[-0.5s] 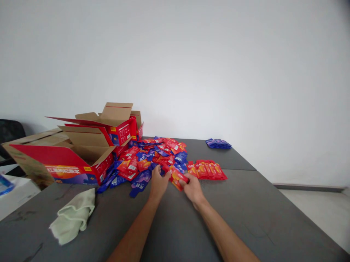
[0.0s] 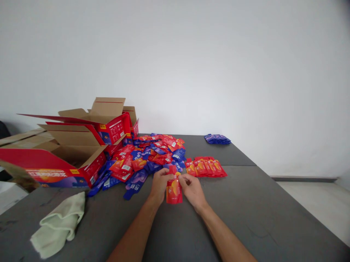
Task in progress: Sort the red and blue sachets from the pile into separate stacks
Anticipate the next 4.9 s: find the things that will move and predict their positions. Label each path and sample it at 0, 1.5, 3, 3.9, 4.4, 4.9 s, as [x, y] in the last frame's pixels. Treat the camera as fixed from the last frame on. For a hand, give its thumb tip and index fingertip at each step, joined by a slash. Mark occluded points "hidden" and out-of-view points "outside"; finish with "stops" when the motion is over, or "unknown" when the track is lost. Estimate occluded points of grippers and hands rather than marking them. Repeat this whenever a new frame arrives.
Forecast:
red sachet: [174, 188] [178, 173] [193, 167] stops
left hand: [175, 175]/[174, 174] [179, 181]/[177, 178] [173, 176]/[176, 172] [168, 179]/[169, 171] [162, 161]/[161, 154] [159, 164]/[164, 161]
right hand: [179, 177]/[178, 183] [183, 181]/[185, 176] [195, 173]/[196, 167] [185, 174]/[188, 165] [165, 157]/[164, 156] [168, 160]/[165, 163]

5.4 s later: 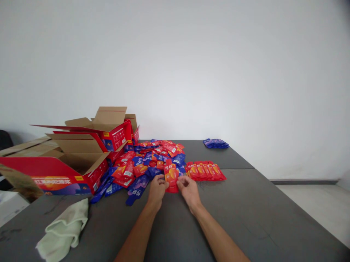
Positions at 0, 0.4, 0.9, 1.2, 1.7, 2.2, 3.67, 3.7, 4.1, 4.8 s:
red sachet: [172, 176] [173, 174] [175, 176] [172, 184] [168, 189] [175, 178] [212, 167] stops
red sachet: hidden [174, 184] [173, 188] [179, 183] [179, 184] [171, 174] [179, 186] [179, 186] [173, 177] [175, 177]
left hand: [171, 181]/[167, 175] [174, 185]/[174, 180] [174, 181]/[173, 180] [167, 175]/[167, 179] [165, 173]/[166, 176] [175, 180]/[173, 179] [175, 192]/[175, 184] [175, 192]/[175, 183] [173, 182]/[170, 178] [178, 188]/[176, 184]
right hand: [178, 181]/[178, 179] [177, 182]/[177, 179] [178, 188]/[179, 191] [177, 194]/[178, 195] [176, 199]/[176, 200] [174, 191]/[178, 176] [210, 171]/[214, 169] [210, 171]/[213, 169] [187, 178]/[185, 179] [179, 185]/[180, 191]

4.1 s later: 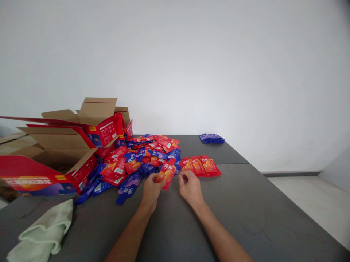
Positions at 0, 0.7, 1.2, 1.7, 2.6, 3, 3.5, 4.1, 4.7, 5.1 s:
red sachet: [166, 175] [169, 174] [164, 189] [163, 192] [166, 182] [164, 178] [173, 171] [201, 164] [199, 163] hidden
left hand: [166, 180]/[163, 176] [171, 186]/[170, 183] [163, 174]/[162, 174] [162, 173]/[163, 175] [157, 170]/[161, 175] [161, 173]/[161, 175] [168, 174]/[171, 173] [171, 177]/[171, 173] [166, 176]/[169, 172] [156, 171]/[159, 166]
right hand: [181, 175]/[179, 176] [173, 183]/[174, 190] [171, 197]/[171, 200] [170, 199]/[171, 203] [172, 190]/[174, 195] [166, 193]/[169, 178] [174, 182]/[177, 172] [200, 169]/[203, 165] [193, 169]/[197, 165] [168, 168]/[167, 165]

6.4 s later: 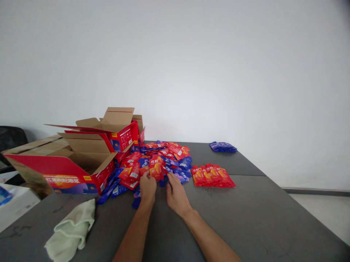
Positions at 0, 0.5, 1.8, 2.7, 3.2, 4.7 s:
red sachet: [156, 168] [173, 177] [176, 184] [178, 180] [175, 193] [174, 181]
red sachet: hidden hidden hidden [171, 180] hidden [175, 190]
left hand: [154, 177]/[155, 170] [169, 184]/[170, 179] [176, 183]/[175, 180] [182, 194]/[184, 188] [173, 180]/[173, 180] [175, 182]/[173, 181]
right hand: [169, 186]/[167, 174] [180, 184]/[182, 197] [182, 183]/[182, 180] [181, 184]/[184, 192] [177, 191]/[182, 197] [179, 186]/[179, 184]

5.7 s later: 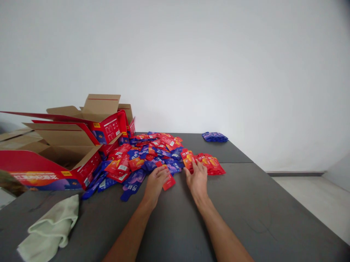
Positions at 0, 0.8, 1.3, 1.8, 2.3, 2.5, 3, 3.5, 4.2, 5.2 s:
red sachet: [189, 161] [202, 162] hidden hidden hidden hidden hidden hidden hidden hidden
red sachet: [167, 179] [166, 178] [164, 176] [168, 167] [163, 179] [161, 181] [162, 181] [179, 166] [193, 161] [193, 163]
left hand: [169, 170]/[166, 168] [164, 175]/[164, 169] [163, 179]/[160, 185] [170, 176]/[167, 175] [162, 168]/[163, 169] [158, 167]/[160, 172] [157, 166]/[158, 171] [182, 177]/[180, 166] [203, 168]/[203, 161] [207, 176]/[206, 163]
right hand: [187, 168]/[192, 161] [194, 169]/[198, 165] [174, 178]/[172, 175] [173, 176]/[172, 181] [170, 183]/[172, 187] [168, 186]/[169, 189] [168, 184]/[168, 188] [185, 169]/[185, 165] [210, 170]/[206, 162] [210, 175]/[211, 162]

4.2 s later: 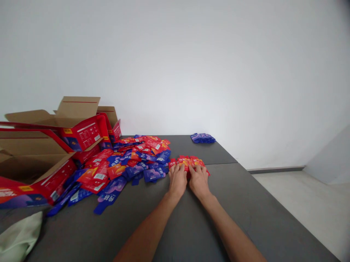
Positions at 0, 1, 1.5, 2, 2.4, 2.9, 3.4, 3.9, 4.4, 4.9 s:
row of red sachets: [188, 164] [189, 165] [188, 164] [188, 160] [187, 152] [184, 142] [180, 136] [178, 133] stops
red sachet: [173, 165] [175, 167] [174, 166] [176, 160] [176, 152] [174, 142] [172, 135] [170, 133] stops
left hand: [185, 172]/[186, 165] [189, 180]/[189, 166] [188, 177]/[189, 165] [188, 172]/[189, 161] [187, 162]/[188, 153] [184, 151]/[185, 144] [180, 144]/[181, 138] [178, 140]/[179, 134] [177, 141]/[179, 133] [177, 144]/[178, 135]
right hand: [192, 174]/[189, 165] [193, 179]/[194, 165] [194, 176]/[194, 164] [193, 171]/[194, 160] [192, 163]/[193, 153] [189, 154]/[189, 146] [184, 146]/[185, 139] [182, 142]/[183, 136] [182, 141]/[182, 133] [181, 146]/[181, 136]

